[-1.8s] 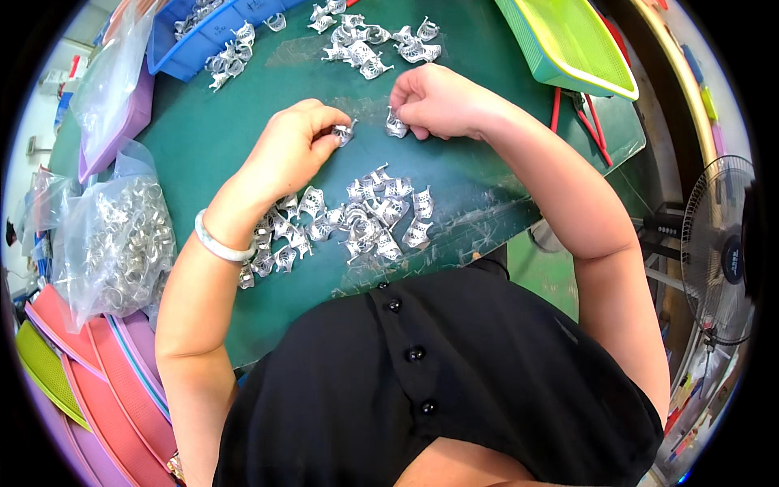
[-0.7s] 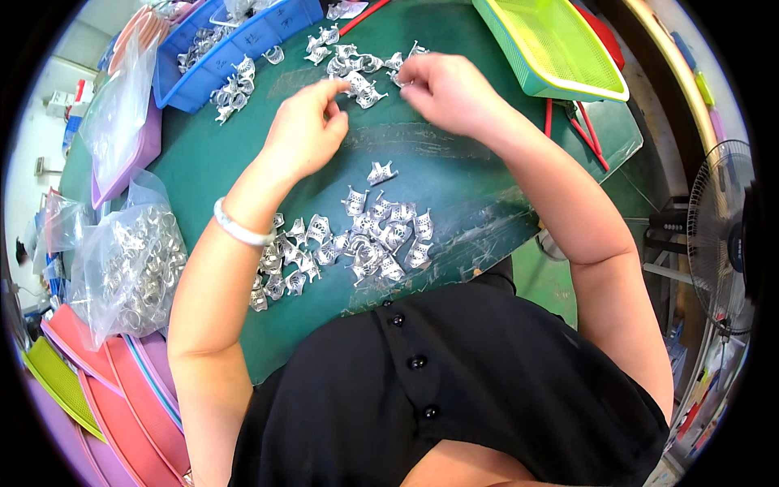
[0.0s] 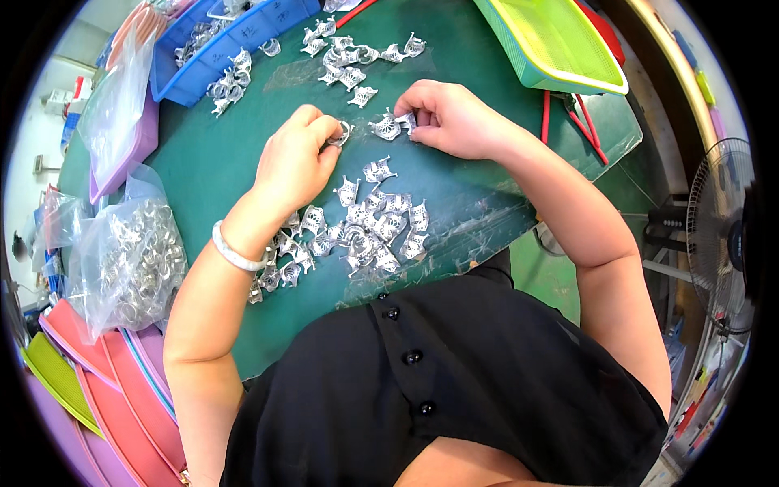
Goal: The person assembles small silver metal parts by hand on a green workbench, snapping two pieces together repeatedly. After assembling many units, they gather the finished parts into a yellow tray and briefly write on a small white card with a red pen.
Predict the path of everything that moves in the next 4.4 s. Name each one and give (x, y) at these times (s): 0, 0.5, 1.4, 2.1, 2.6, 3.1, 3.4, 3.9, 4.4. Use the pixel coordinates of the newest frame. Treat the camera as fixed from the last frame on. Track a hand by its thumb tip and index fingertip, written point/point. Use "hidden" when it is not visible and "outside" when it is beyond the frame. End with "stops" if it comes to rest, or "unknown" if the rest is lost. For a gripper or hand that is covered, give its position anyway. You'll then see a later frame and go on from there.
silver filigree metal part: (341, 131) (344, 142) (353, 147) hidden hidden (364, 161) stops
silver filigree metal part: (386, 127) (393, 137) (389, 143) (395, 157) (404, 135) (405, 115) (412, 116) (417, 119) (416, 126)
silver filigree metal part: (407, 121) (416, 132) (411, 136) (404, 137) (411, 127) (411, 109) (417, 108) (421, 113) (424, 122)
silver filigree metal part: (362, 96) (362, 96) (362, 96) (362, 96) (362, 96) (362, 96) (362, 96) (373, 111) (375, 119)
left hand: (333, 148)/(332, 134) (348, 151)/(339, 111) (340, 156)/(359, 114) (367, 170)/(379, 144) (373, 180)/(390, 162) (356, 119)/(349, 89) (361, 115)/(356, 88) (354, 126)/(364, 114) (354, 136)/(365, 126)
right hand: (416, 133)/(401, 114) (430, 140)/(411, 122) (425, 138)/(402, 128) (416, 142)/(396, 124) (408, 129)/(396, 124) (404, 121)/(393, 113) (408, 120)/(399, 112) (416, 123)/(405, 116) (425, 120)/(411, 119)

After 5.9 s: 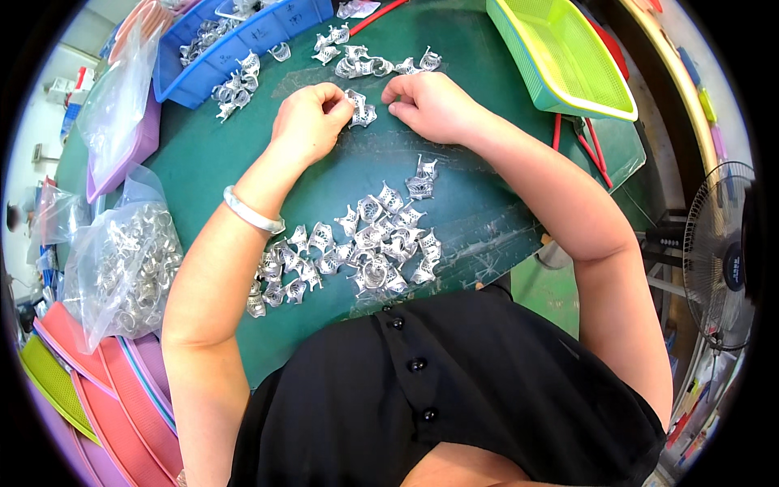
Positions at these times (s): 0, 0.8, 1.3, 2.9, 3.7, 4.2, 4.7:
silver filigree metal part: (360, 112) (375, 174) stops
silver filigree metal part: (407, 67) (407, 67) (390, 114) hidden hidden hidden hidden
silver filigree metal part: (430, 60) (427, 68) (407, 105) hidden hidden hidden hidden
silver filigree metal part: (380, 67) (380, 67) (380, 67) (383, 69) (403, 98) (399, 117) (399, 124)
silver filigree metal part: hidden hidden hidden (367, 68) (366, 120) (376, 122) (380, 137)
left hand: (350, 105)/(343, 108) (359, 171)/(365, 165) (372, 146)/(370, 103) (360, 88)/(362, 71) (338, 134)/(340, 124) (365, 145)/(364, 135) (335, 130)/(332, 112)
right hand: (393, 107)/(389, 98) (437, 77)/(397, 48) (417, 111)/(386, 72) (394, 72)/(380, 55) (414, 89)/(405, 75) (393, 131)/(382, 110) (398, 136)/(392, 128)

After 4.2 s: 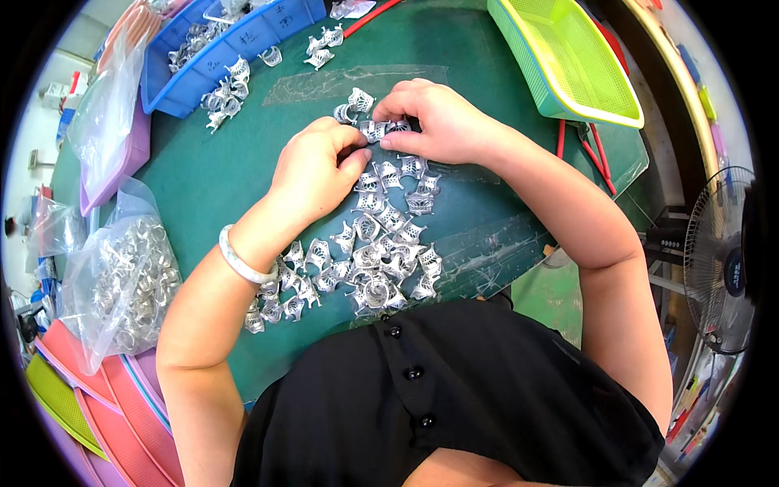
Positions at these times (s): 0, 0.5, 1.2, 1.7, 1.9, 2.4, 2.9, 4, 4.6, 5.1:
silver filigree metal part: (397, 127) (397, 134) (406, 147) (406, 147) (406, 147) (406, 147) (406, 147) hidden hidden hidden
silver filigree metal part: (372, 130) (377, 147) (382, 167) (382, 167) (382, 167) (382, 167) (382, 167) hidden hidden hidden
silver filigree metal part: (344, 114) (344, 114) (353, 116) (373, 129) (374, 129) (385, 135) (381, 137) hidden hidden hidden
silver filigree metal part: (360, 100) (360, 100) (364, 107) (377, 118) (377, 118) (367, 106) (362, 108) (362, 108) (362, 108) (370, 119)
silver filigree metal part: (319, 58) (319, 58) (319, 58) (319, 58) (319, 58) (319, 58) (319, 58) (321, 59) (344, 82) (352, 94)
left hand: (361, 155)/(360, 143) (330, 139)/(326, 120) (354, 134)/(352, 107) (352, 144)/(341, 121) (364, 152)/(353, 126) (366, 145)/(354, 132) (340, 137)/(343, 128) (337, 79)/(318, 51) (342, 115)/(347, 98) (347, 121)/(354, 109)
right hand: (391, 139)/(379, 117) (396, 145)/(390, 137) (386, 110)/(380, 106) (397, 120)/(387, 109) (398, 113)/(381, 95) (386, 91)/(365, 80) (387, 90)/(366, 86) (407, 115)/(405, 100) (407, 106)/(408, 94) (412, 118)/(397, 102)

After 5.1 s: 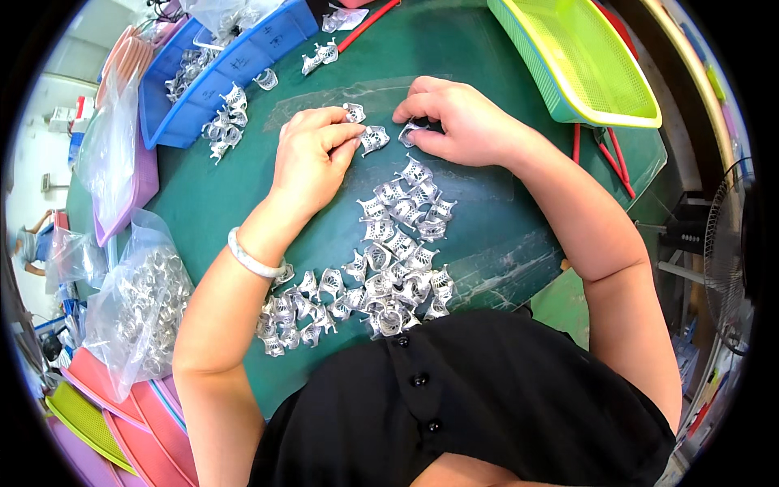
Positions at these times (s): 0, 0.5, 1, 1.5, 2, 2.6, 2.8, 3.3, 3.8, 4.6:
silver filigree metal part: (374, 139) (376, 163) hidden hidden hidden hidden hidden hidden hidden hidden
silver filigree metal part: (410, 134) (415, 131) (383, 141) (375, 155) (374, 154) (371, 160) (330, 136) hidden hidden hidden
silver filigree metal part: (353, 113) (360, 132) hidden hidden hidden hidden hidden hidden hidden hidden
silver filigree metal part: (312, 63) (312, 63) (312, 63) (312, 63) (312, 63) (312, 63) (312, 63) (312, 63) (305, 132) (296, 189)
silver filigree metal part: (327, 52) (327, 52) (327, 52) (327, 52) (327, 52) (327, 52) (327, 52) (327, 52) (316, 121) (294, 172)
left hand: (351, 141)/(357, 128) (354, 168)/(361, 154) (368, 161)/(375, 148) (368, 177)/(379, 158) (359, 171)/(373, 153) (358, 175)/(368, 155) (340, 197)/(340, 178) (358, 217)/(358, 207) (280, 216)/(266, 189) (308, 206)/(284, 189)
right hand: (418, 134)/(401, 117) (419, 135)/(403, 116) (390, 143)/(381, 128) (386, 163)/(380, 139) (385, 170)/(386, 138) (385, 173)/(377, 144) (326, 143)/(327, 121) (286, 52)/(296, 44) (331, 124)/(314, 122) (333, 149)/(296, 147)

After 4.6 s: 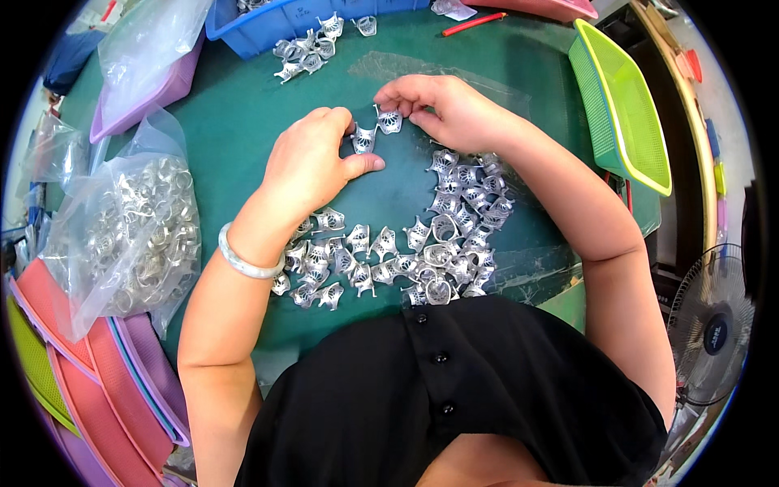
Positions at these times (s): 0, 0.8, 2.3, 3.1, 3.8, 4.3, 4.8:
silver filigree metal part: (388, 119) (375, 175) stops
silver filigree metal part: (365, 26) (365, 26) (380, 128) (402, 192) stops
silver filigree metal part: (331, 26) (331, 26) (356, 119) (362, 196) stops
silver filigree metal part: hidden hidden (329, 52) (333, 54) (352, 143) (351, 146) (349, 151)
silver filigree metal part: hidden hidden (341, 44) (347, 47) (345, 124) (371, 130) (394, 132)
left hand: (368, 161)/(347, 136) (313, 134)/(315, 131) (313, 137)/(333, 123) (311, 133)/(323, 121) (350, 155)/(328, 128) (344, 154)/(334, 139) (333, 154)/(326, 151)
right hand: (413, 116)/(380, 99) (370, 108)/(352, 88) (373, 109)/(343, 101) (345, 60)/(333, 43) (362, 125)/(328, 107) (384, 115)/(366, 111) (428, 131)/(414, 140)

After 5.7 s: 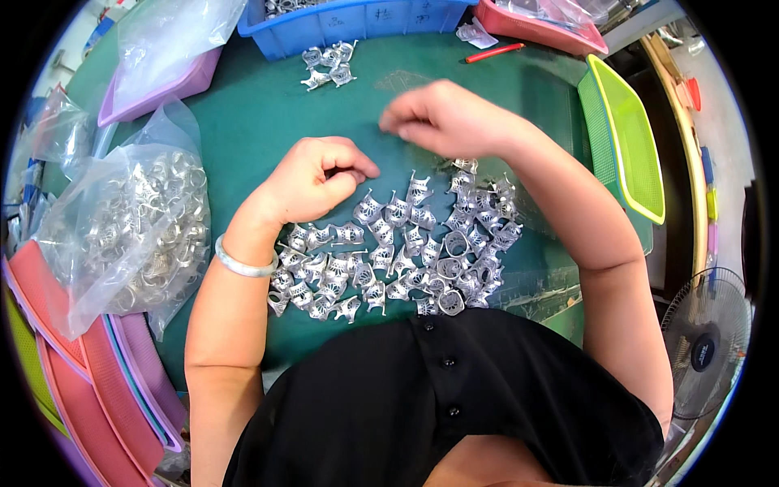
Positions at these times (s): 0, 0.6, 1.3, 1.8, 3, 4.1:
silver filigree metal part: (316, 79) (313, 94) (322, 110) (354, 172) stops
silver filigree metal part: (341, 74) (335, 99) (374, 138) (386, 180) stops
silver filigree metal part: hidden (328, 58) (328, 58) (328, 58) (334, 132) (336, 138)
silver filigree metal part: hidden (342, 50) (342, 50) (342, 50) (361, 114) (363, 123)
left hand: (348, 180)/(370, 177) (304, 121)/(295, 90) (320, 129)/(327, 95) (332, 170)/(359, 159) (319, 152)/(332, 105) (325, 150)/(333, 129)
right hand: (406, 135)/(385, 123) (330, 110)/(326, 95) (394, 128)/(373, 115) (382, 100)/(363, 100) (392, 110)/(349, 95) (380, 125)/(368, 118)

